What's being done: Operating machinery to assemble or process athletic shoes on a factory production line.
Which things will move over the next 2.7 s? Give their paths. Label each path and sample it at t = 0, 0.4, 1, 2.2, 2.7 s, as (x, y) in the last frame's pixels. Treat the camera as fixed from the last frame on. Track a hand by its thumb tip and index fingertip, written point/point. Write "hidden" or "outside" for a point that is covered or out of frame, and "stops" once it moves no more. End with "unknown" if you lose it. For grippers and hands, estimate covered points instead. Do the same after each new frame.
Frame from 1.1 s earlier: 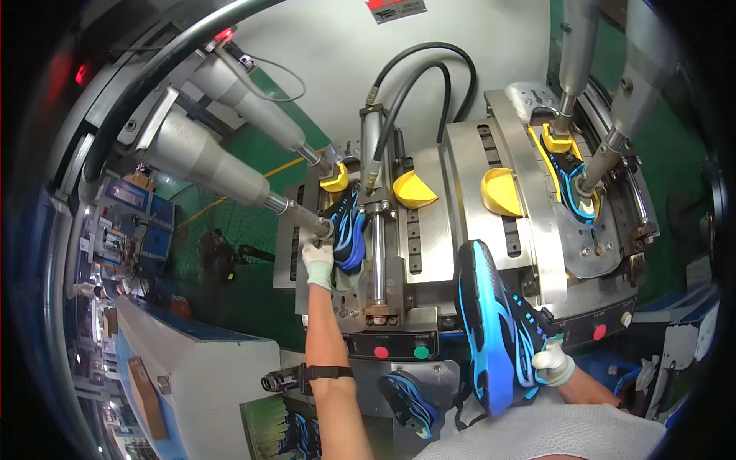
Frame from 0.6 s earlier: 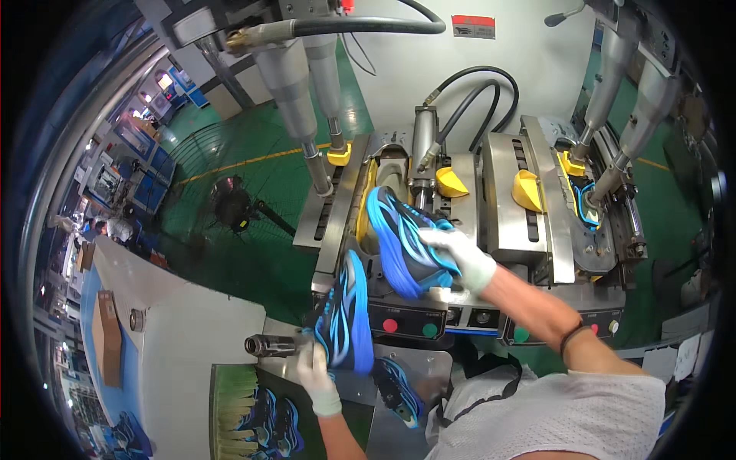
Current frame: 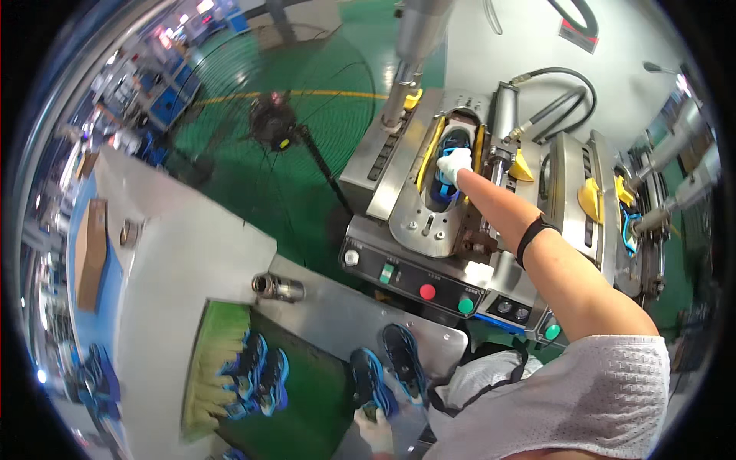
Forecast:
black and blue athletic shoe: (449, 167) (445, 187) (445, 187) hidden hidden
left hand: (379, 411)/(359, 407) (402, 394)/(373, 388) (409, 385)/(378, 378) (610, 452)/(626, 438) (584, 450)/(600, 439)
right hand: (442, 161)/(455, 154) (450, 234)/(455, 196) (403, 379)/(416, 363) outside unknown

